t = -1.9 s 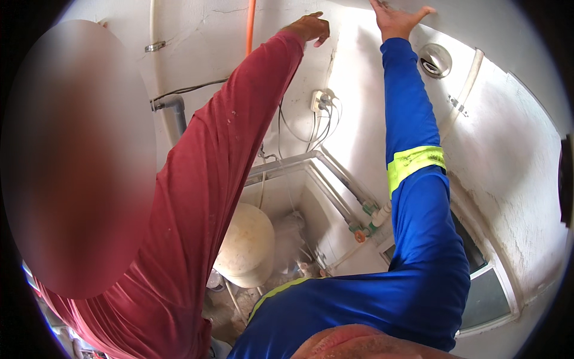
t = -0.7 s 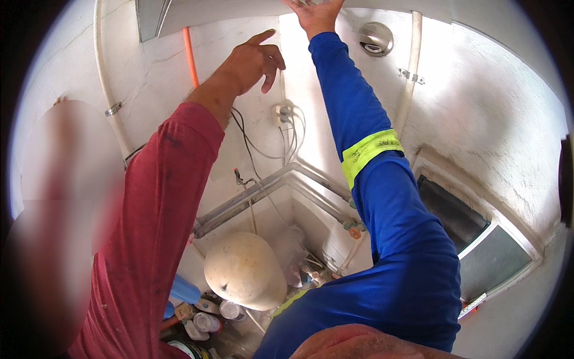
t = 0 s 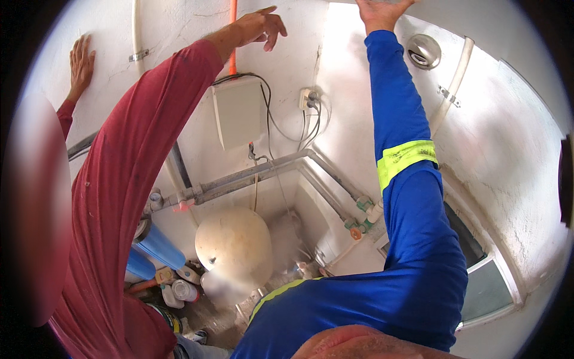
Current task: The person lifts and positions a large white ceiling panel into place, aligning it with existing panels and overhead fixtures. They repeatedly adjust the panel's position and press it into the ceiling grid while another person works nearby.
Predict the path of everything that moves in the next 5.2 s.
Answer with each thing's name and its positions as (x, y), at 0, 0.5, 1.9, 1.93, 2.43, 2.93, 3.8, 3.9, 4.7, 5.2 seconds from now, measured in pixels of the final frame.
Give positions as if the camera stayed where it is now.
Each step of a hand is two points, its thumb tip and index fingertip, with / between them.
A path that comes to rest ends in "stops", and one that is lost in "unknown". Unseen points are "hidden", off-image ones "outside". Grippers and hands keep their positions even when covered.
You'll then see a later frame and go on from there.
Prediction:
large white notched ceiling panel: (435, 11) (437, 7) outside outside outside outside outside outside outside outside
left hand: (260, 37)/(262, 44) (183, 97)/(175, 106) (191, 36)/(173, 22) (191, 37)/(173, 22) (195, 37)/(174, 19) (195, 38)/(174, 23) (201, 33)/(185, 21) (202, 32)/(184, 20) (195, 35)/(177, 23) (195, 37)/(178, 24)
right hand: outside (417, 2)/outside (430, 4)/(422, 12) (429, 3)/(422, 11) (424, 3)/(417, 10) (424, 3)/(418, 10) (450, 6)/(433, 3) (457, 9)/(437, 7) unknown

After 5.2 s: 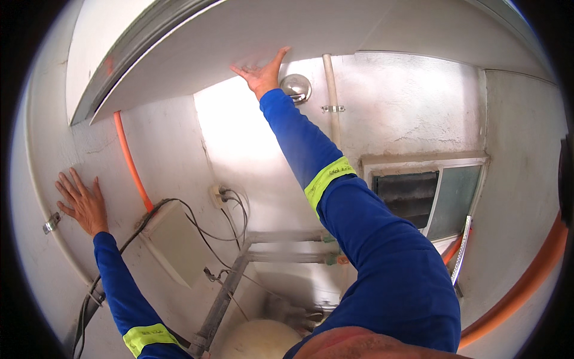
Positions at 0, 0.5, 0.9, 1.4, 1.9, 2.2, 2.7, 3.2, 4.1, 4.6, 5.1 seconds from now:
large white notched ceiling panel: (251, 39) (245, 39) (246, 38) (238, 54) (258, 32) (258, 25) (254, 24) (260, 23) (269, 32) (247, 60) (241, 59)
right hand: (294, 50)/(269, 59) (288, 49)/(277, 59) (287, 49)/(278, 59) (291, 49)/(280, 49) (300, 38)/(280, 34) (301, 39)/(280, 35) (302, 36)/(280, 31) (308, 34)/(281, 34) (302, 41)/(283, 35) (297, 52)/(277, 54) (289, 50)/(268, 57)

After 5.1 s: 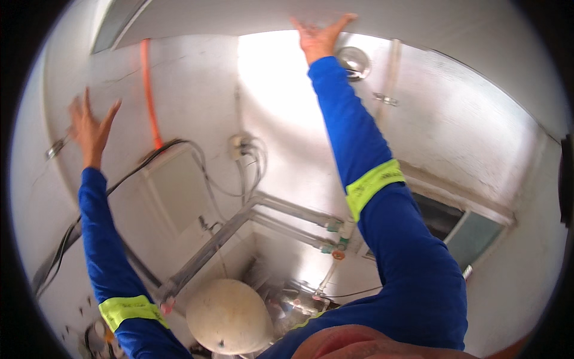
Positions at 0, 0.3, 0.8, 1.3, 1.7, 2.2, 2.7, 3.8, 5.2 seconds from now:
large white notched ceiling panel: (300, 14) (280, 14) (323, 69) (339, 102) (306, 42) (258, 30) (258, 21) (309, 43) (242, 69)
left hand: (117, 98)/(88, 80) (167, 33)/(152, 1) (175, 111)/(186, 84) (161, 153)/(170, 123) (134, 144)/(132, 131) (120, 141)/(111, 134) (137, 114)/(126, 111) (179, 187)/(170, 168) (158, 195)/(153, 179)
right hand: (357, 20)/(332, 21) (354, 24)/(325, 20) (345, 42)/(321, 34) (350, 46)/(324, 37) (344, 43)/(319, 34) (317, 42)/(293, 45) (321, 32)/(294, 42) (341, 40)/(309, 45) (276, 74)/(285, 84)

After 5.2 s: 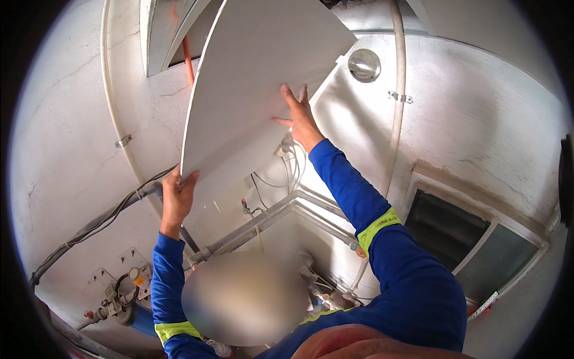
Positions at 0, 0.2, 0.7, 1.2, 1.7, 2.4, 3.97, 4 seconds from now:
large white notched ceiling panel: (256, 85) (254, 79) (253, 83) (261, 94) (248, 85) (236, 51) (254, 39) (253, 39)
left hand: (196, 174)/(194, 164) (193, 167)/(192, 156) (191, 158)/(189, 147) (207, 183)/(202, 175) (213, 183)/(205, 174) (188, 110)/(183, 107) (206, 30)/(206, 42) (205, 28)/(206, 38)
right hand: (282, 86)/(305, 91) (279, 82)/(305, 83) (266, 91)/(304, 79) (262, 111)/(301, 85) (254, 98)/(280, 71) (260, 33)/(311, 6) outside outside

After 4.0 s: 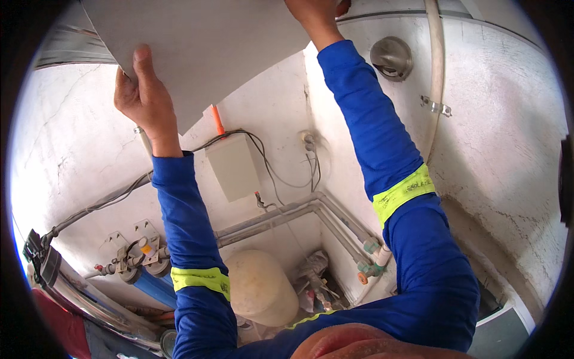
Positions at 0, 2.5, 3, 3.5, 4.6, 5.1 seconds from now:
large white notched ceiling panel: (208, 36) hidden (237, 64) (226, 57) (211, 59) (207, 100)

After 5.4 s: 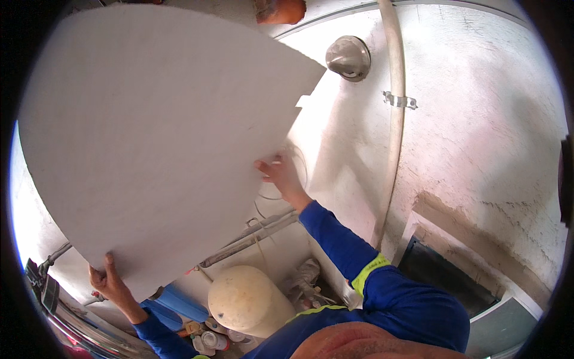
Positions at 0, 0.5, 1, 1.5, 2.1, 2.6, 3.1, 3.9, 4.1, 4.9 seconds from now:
large white notched ceiling panel: (161, 139) (159, 186) (242, 142) (284, 144) (273, 222) (272, 235) (272, 235) (285, 210) (286, 192) (300, 87)
left hand: (103, 251)/(100, 247) (119, 281)/(115, 278) (128, 162)/(121, 155) (179, 108)/(182, 102) (169, 211)/(171, 213) (291, 94)/(278, 56) (355, 65)/(344, 36) (247, 297)/(254, 302) (249, 284)/(258, 283) (218, 153)/(218, 159)
right hand: (253, 160)/(268, 152) (254, 194)/(265, 186) (318, 229)/(319, 231) (323, 247)/(320, 234) (338, 271)/(336, 261) (329, 262)/(325, 253) (322, 261)/(318, 249) (343, 246)/(347, 234) (355, 241)/(361, 224) (363, 137)/(363, 127)

